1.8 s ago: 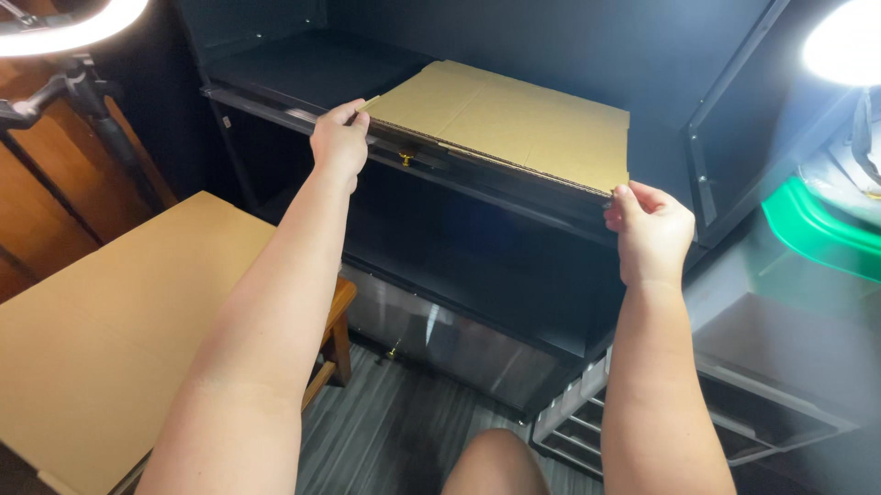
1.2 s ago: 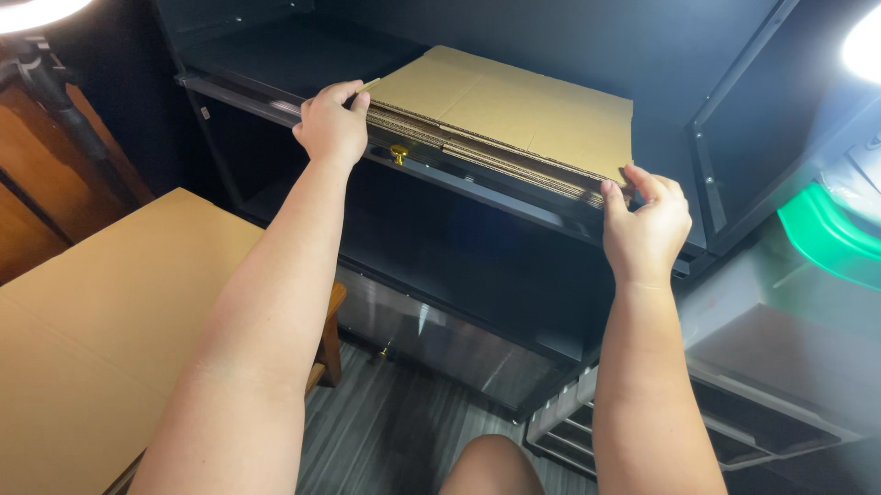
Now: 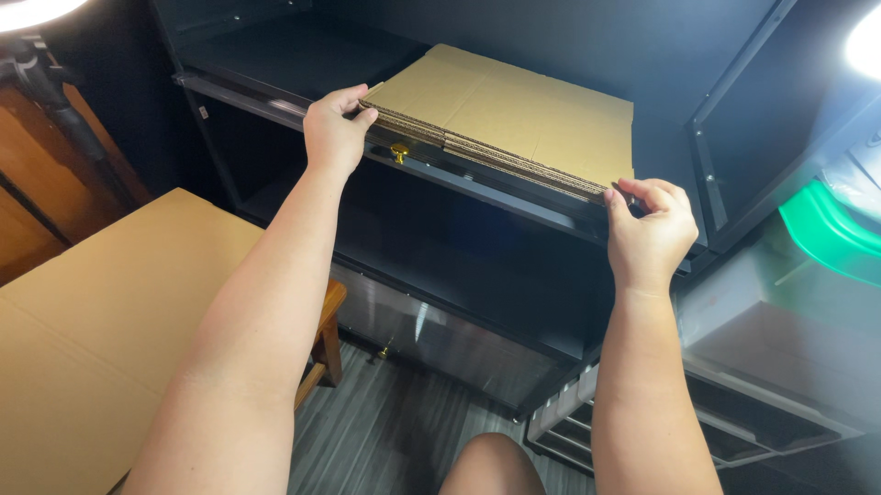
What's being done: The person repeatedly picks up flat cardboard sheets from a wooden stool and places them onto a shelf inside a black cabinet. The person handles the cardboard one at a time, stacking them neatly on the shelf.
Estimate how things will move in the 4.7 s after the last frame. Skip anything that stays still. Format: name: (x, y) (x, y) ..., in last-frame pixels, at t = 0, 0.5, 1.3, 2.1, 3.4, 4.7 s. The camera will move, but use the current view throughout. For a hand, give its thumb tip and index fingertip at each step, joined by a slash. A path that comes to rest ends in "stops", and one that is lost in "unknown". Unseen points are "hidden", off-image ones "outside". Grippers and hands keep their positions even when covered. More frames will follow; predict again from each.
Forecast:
flat brown cardboard sheet: (509, 113) (508, 113) (510, 113) (465, 137) stops
flat brown cardboard sheet: (107, 337) (107, 337) (107, 337) (107, 337) (107, 337) (153, 343)
left hand: (374, 112)/(367, 87) (374, 109)/(369, 96) (372, 115)/(367, 103) (59, 428)/(54, 424) outside outside
right hand: (612, 191)/(618, 184) (605, 198)/(619, 187) (607, 195)/(621, 187) (407, 246)/(408, 242) (305, 277)/(308, 260) (362, 290)/(371, 291)

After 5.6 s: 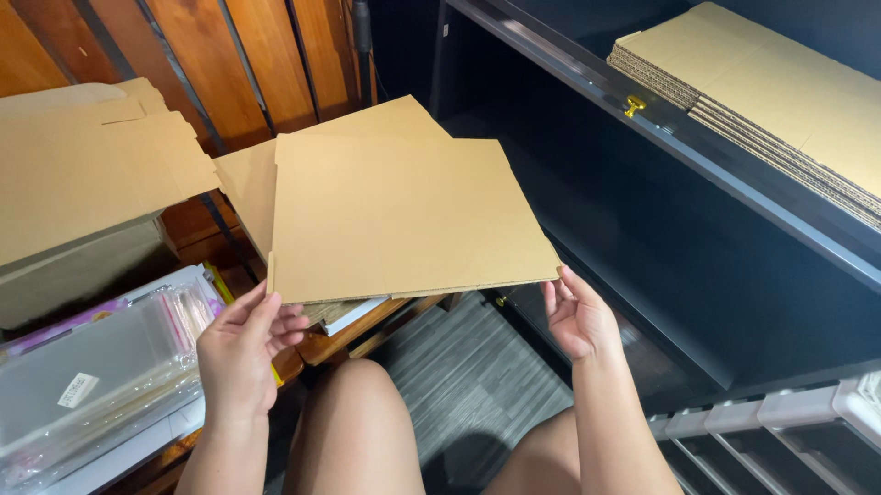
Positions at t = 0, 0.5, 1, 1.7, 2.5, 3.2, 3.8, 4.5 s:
flat brown cardboard sheet: (399, 213) (398, 183) (396, 186) (476, 117) (772, 86) (791, 83) (784, 87) (780, 88)
left hand: (277, 298)/(274, 279) (288, 257)/(276, 233) (278, 265)/(268, 236) (285, 217)/(288, 174) (633, 39)/(628, 24) (661, 29)/(650, 26) (639, 41)/(631, 35) (639, 44)/(631, 38)
right hand: (562, 270)/(559, 266) (539, 236)/(535, 230) (544, 232)/(540, 224) (715, 224)/(712, 203) outside outside outside outside

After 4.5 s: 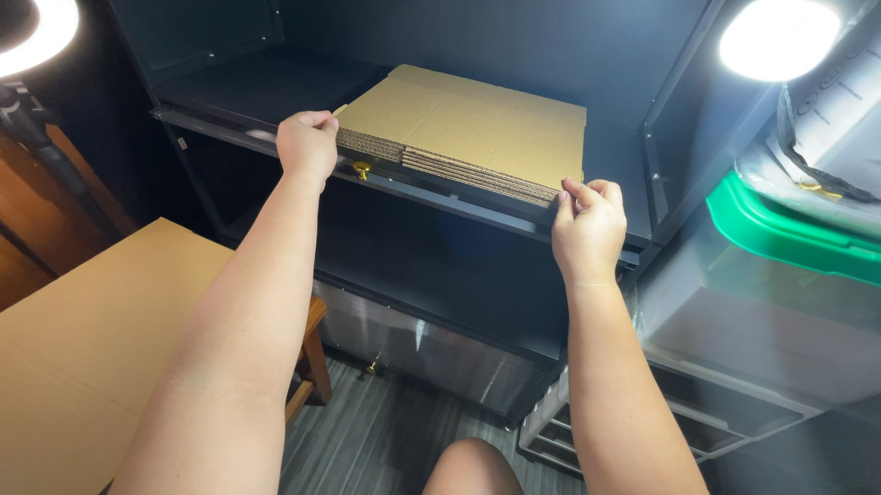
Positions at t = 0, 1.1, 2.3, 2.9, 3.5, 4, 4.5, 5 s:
flat brown cardboard sheet: (469, 122) (435, 136) stops
left hand: (334, 120)/(329, 116) (78, 410)/(67, 394) (80, 400)/(61, 378) (82, 398)/(62, 375) (76, 380)/(77, 356) (77, 376)/(66, 384) (40, 388)/(44, 399) (68, 424)/(49, 404)
right hand: (568, 195)/(567, 182) (316, 308)/(305, 299) (116, 380)/(144, 348) (119, 373)/(151, 345) (111, 366)/(145, 338) (110, 395)/(142, 348) (125, 395)/(141, 352) (200, 356)/(205, 352)

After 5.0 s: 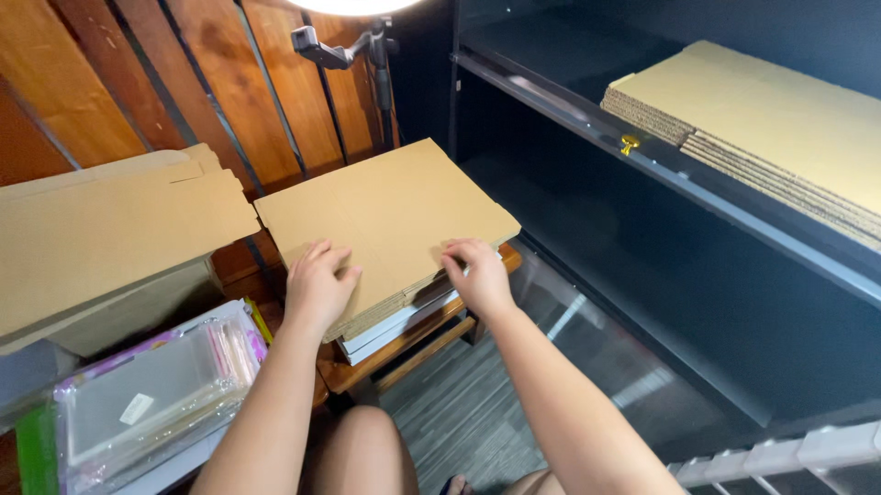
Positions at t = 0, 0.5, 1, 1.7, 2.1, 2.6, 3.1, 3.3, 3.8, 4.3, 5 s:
flat brown cardboard sheet: (383, 224) (383, 224) (383, 224) (380, 229) (399, 235) (394, 240) (399, 227) (422, 201) (601, 112) (768, 103) (804, 101)
left hand: (358, 269)/(349, 251) (335, 313)/(283, 291) (330, 317)/(295, 296) (328, 317)/(299, 296) (328, 322)/(307, 295) (293, 315)/(286, 306) (280, 296)/(274, 283) (271, 271)/(270, 259) (424, 139)/(421, 128) (594, 71)/(595, 63) (633, 85)/(624, 70)
right hand: (441, 258)/(444, 256) (482, 240)/(513, 210) (492, 231)/(519, 221) (515, 226)/(519, 223) (539, 246)/(537, 248) (529, 271)/(532, 266) (549, 265)/(551, 258) (598, 256)/(600, 245) (854, 210)/(856, 198) outside outside

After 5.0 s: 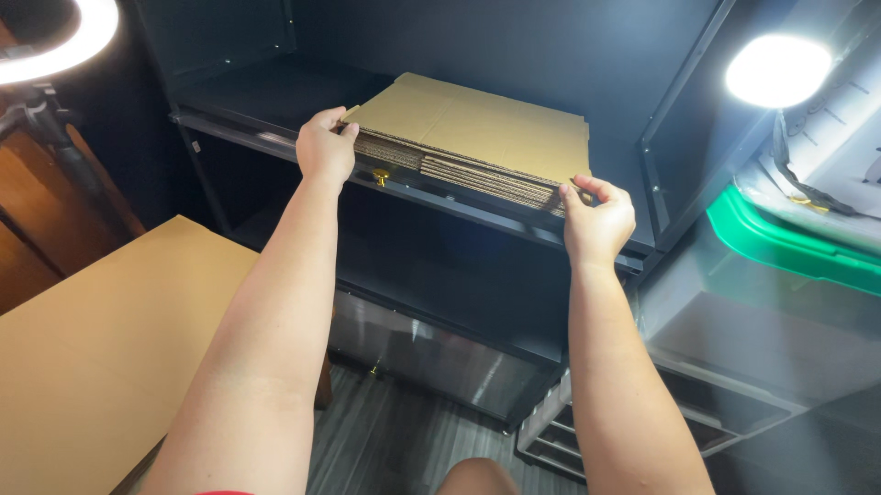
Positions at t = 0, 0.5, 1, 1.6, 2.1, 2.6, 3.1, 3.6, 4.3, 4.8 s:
flat brown cardboard sheet: (475, 124) (479, 127) (483, 129) (479, 129) (480, 130) (483, 132) (458, 140) stops
flat brown cardboard sheet: (110, 346) (110, 346) (110, 346) (110, 346) (110, 346) (110, 346) (110, 346) (110, 346) (73, 375) (74, 377)
left hand: (354, 125)/(342, 113) (360, 127)/(349, 112) (361, 131)/(360, 123) (360, 134)/(359, 126) (349, 144)/(358, 127) (349, 164)/(354, 128) (283, 326)/(269, 288) outside outside outside
right hand: (566, 190)/(580, 179) (568, 197)/(583, 186) (570, 200)/(583, 191) (570, 201)/(581, 196) (570, 201)/(580, 199) (569, 209)/(577, 198) (505, 211)/(500, 197) (314, 303)/(314, 288) (282, 306)/(306, 283) (285, 304)/(307, 282)

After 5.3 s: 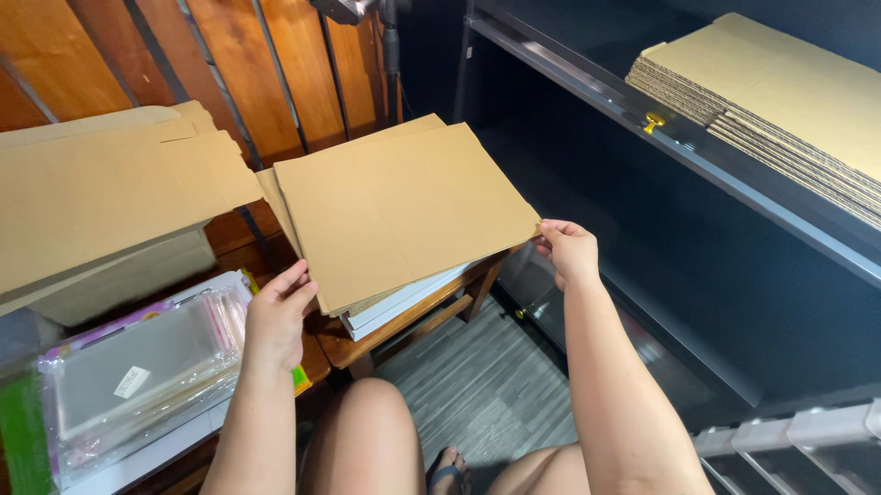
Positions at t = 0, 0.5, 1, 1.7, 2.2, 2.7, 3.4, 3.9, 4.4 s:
flat brown cardboard sheet: (402, 210) (409, 214) (410, 213) (409, 213) (439, 169) (660, 66) (843, 70) (851, 73) (853, 81)
left hand: (317, 285)/(302, 260) (319, 291)/(295, 257) (317, 288)/(294, 264) (318, 285)/(292, 260) (299, 273)/(273, 218) (489, 110)/(462, 71) (668, 41)/(653, 20) (687, 37)/(672, 16) (683, 51)/(666, 26)
right hand: (542, 223)/(542, 223) (541, 243)/(545, 244) (539, 251)/(544, 244) (538, 251)/(542, 243) (619, 229)/(617, 211) (870, 192)/outside outside outside outside

